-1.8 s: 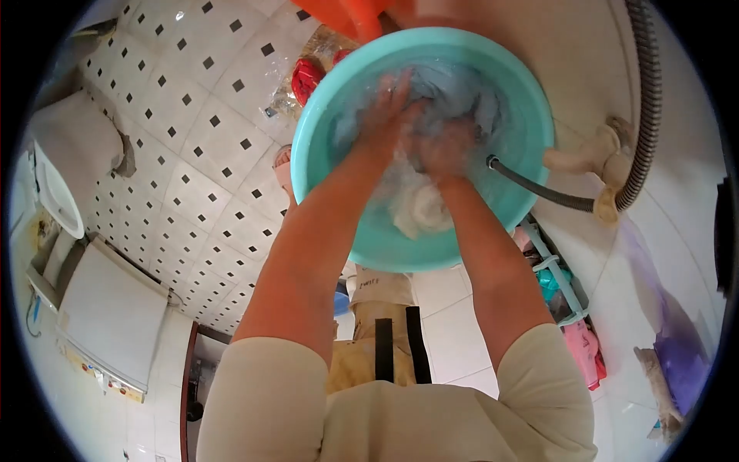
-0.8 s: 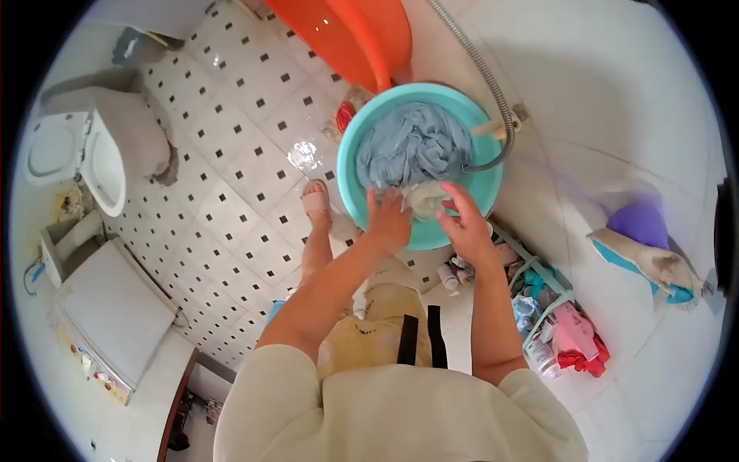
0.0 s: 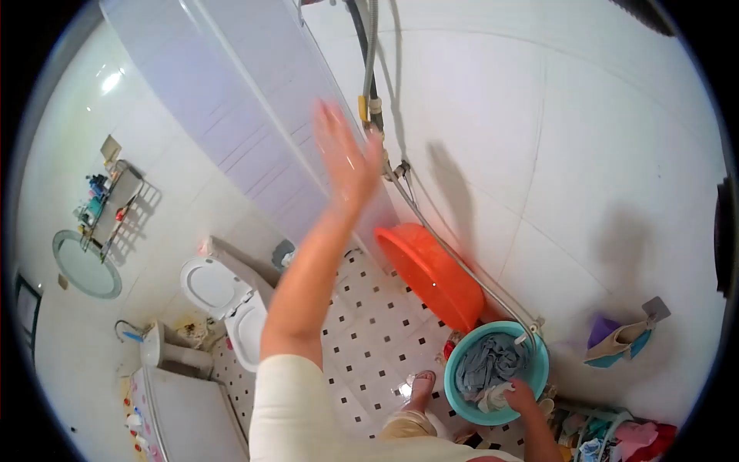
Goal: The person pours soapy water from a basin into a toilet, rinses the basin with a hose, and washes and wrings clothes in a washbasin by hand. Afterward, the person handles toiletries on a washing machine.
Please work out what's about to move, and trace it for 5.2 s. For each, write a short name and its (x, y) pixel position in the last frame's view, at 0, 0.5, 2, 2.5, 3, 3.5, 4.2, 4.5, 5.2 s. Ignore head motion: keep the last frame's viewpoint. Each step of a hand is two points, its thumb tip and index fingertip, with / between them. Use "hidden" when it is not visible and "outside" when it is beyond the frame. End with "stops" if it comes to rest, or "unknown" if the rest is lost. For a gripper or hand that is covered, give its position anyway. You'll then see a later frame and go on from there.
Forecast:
white garment: (495, 396) hidden (476, 407) (496, 391) (498, 394) (480, 405) (496, 388) (476, 397) (480, 385)

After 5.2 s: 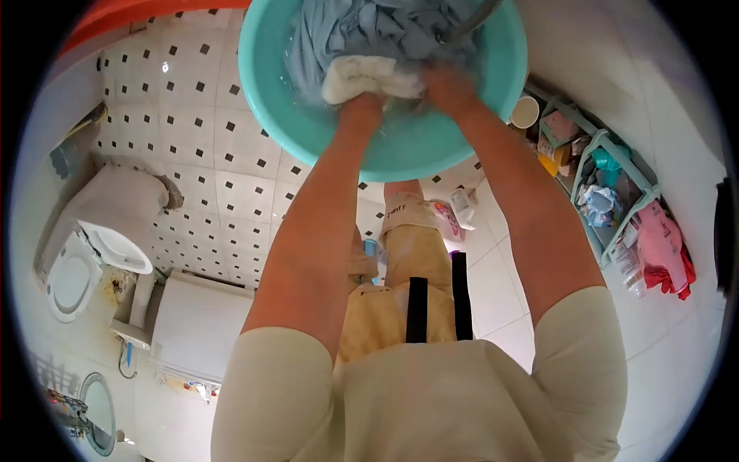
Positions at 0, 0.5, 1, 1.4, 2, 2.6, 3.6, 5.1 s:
white garment: (369, 76) (369, 141) (349, 95) (383, 176) (386, 37) (395, 60) hidden (384, 166)
left hand: (378, 87)/(373, 92) (378, 79)/(399, 69) (365, 109)/(391, 97) (336, 108)/(386, 96) (387, 88)/(381, 49) (404, 106)/(384, 56) (382, 64)/(370, 35) (331, 89)/(389, 81)
right hand: (419, 98)/(420, 78) (371, 212)/(368, 194) (396, 132)/(392, 79) (404, 266)/(383, 244) (424, 97)/(437, 74) (421, 101)/(422, 65) (402, 73)/(401, 49) (454, 208)/(430, 165)

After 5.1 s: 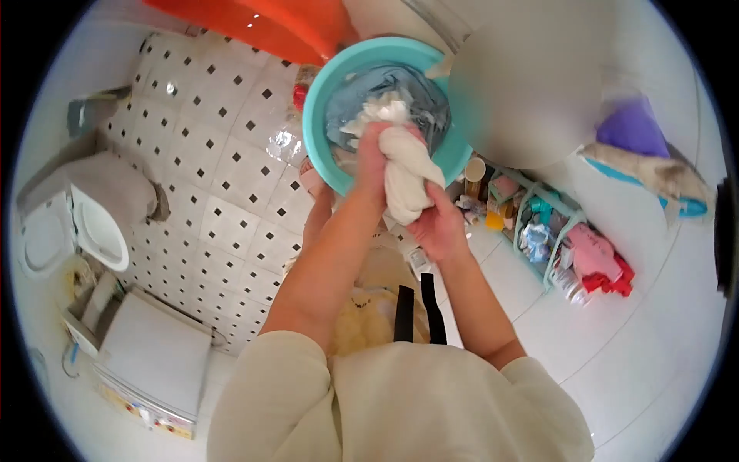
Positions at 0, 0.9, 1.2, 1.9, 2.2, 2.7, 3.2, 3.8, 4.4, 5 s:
white garment: (402, 164) (395, 138) (409, 139) (401, 198) (411, 205) (424, 215) (411, 227) (438, 219) (483, 159) (485, 161)
left hand: (384, 124)/(410, 126) (401, 115)/(412, 118) (418, 113)/(431, 115) (414, 147)/(452, 131) (381, 149)/(438, 150) (379, 143)/(416, 160) (390, 183)/(392, 181) (406, 206)/(410, 208) (405, 220)/(408, 221) (403, 206)/(406, 206)
right hand: (434, 182)/(422, 169) (400, 186)/(393, 176) (416, 198)/(407, 189) (460, 141)/(418, 122) (451, 134)/(447, 104) (401, 134)/(400, 142) (372, 162)/(379, 157) (436, 240)/(466, 211) (477, 178)/(504, 168) (475, 172)/(509, 168)

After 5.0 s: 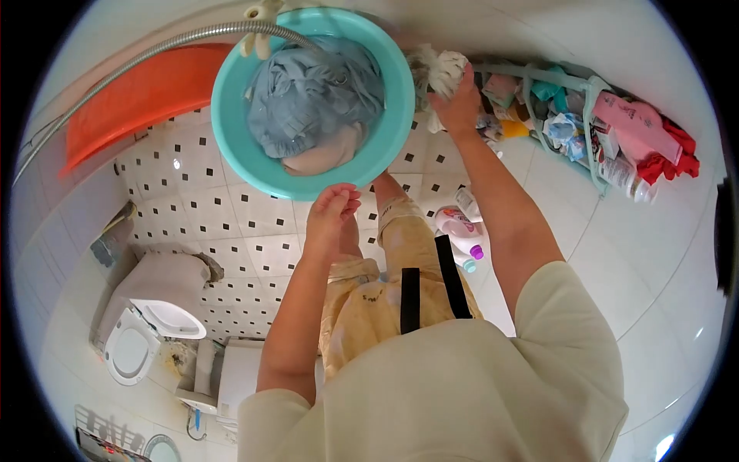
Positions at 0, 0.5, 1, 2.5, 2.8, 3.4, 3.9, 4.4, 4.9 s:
pale pink garment: (324, 154) (324, 154) (315, 155) (316, 133) (305, 172) (309, 133) (295, 138) (312, 195) (326, 171)
left hand: (345, 192)/(353, 188) (238, 325)/(206, 320) (181, 338)/(169, 336) (302, 132)/(286, 125) (289, 140)/(306, 130) (294, 144)/(280, 133) (291, 155)/(315, 149) (282, 169)/(308, 152) (330, 197)/(348, 171)
right hand: (434, 95)/(470, 68) (388, 138)/(381, 120) (328, 159)/(326, 144) (324, 147)/(327, 135) (303, 238)/(292, 221) (334, 139)/(331, 117) (324, 168)/(314, 154) (330, 218)/(322, 202) (295, 141)/(283, 132)

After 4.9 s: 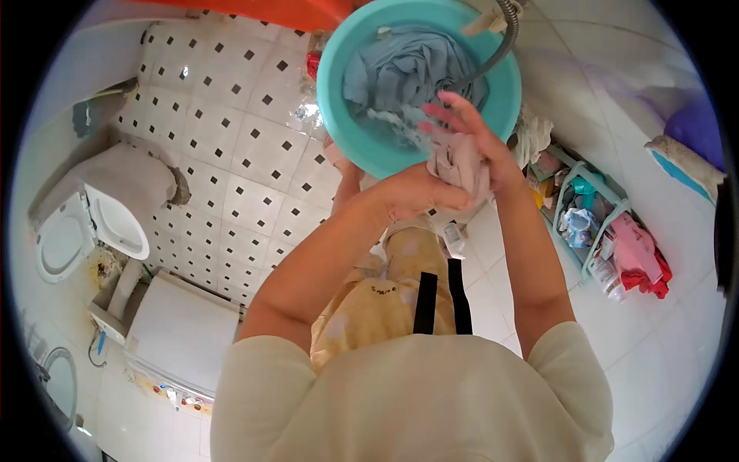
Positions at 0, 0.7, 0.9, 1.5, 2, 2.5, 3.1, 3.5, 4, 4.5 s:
pale pink garment: (458, 165) (473, 175) (462, 149) (443, 151) (518, 205) (534, 123) (531, 131) stops
blue-gray pants: (410, 73) (410, 73) (410, 73) (410, 73) (410, 73) (410, 73) (415, 81) (410, 80) (416, 83) (416, 87)
flexible metal hose: (512, 23) (512, 23) (512, 23) (512, 23) (512, 23) (512, 23) (512, 23) (512, 23) (525, 14) outside
left hand: (470, 193)/(476, 177) (479, 218)/(487, 194) (481, 191)/(477, 164) (470, 185)/(460, 166) (532, 177)/(510, 162) (555, 132)/(540, 115) (443, 119)/(437, 104) (392, 113)/(395, 98) (405, 155)/(403, 133) (427, 170)/(421, 142)
right hand: (473, 127)/(442, 106) (469, 136)/(446, 127) (434, 101)/(432, 113) (460, 150)/(461, 128) (532, 248)/(540, 219) (531, 178)/(544, 164) (535, 169)/(553, 155) (457, 121)/(464, 97) (521, 54)/(522, 56) (447, 155)/(440, 109)

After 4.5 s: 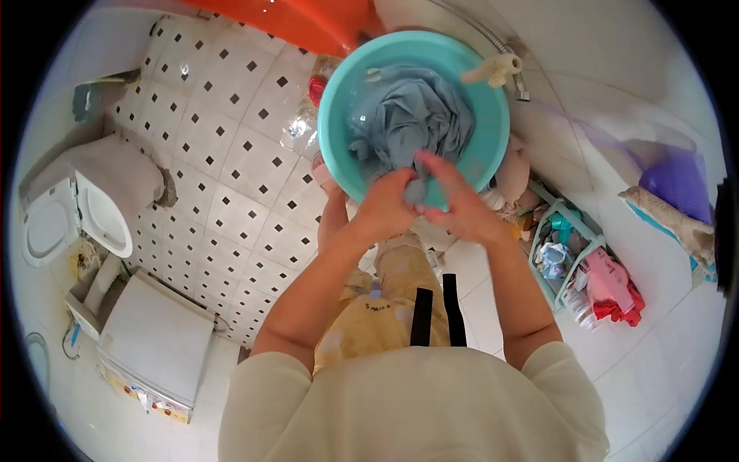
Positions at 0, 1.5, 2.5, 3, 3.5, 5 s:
blue-gray pants: (412, 125) hidden (406, 119) (401, 116) (446, 137) (404, 120)

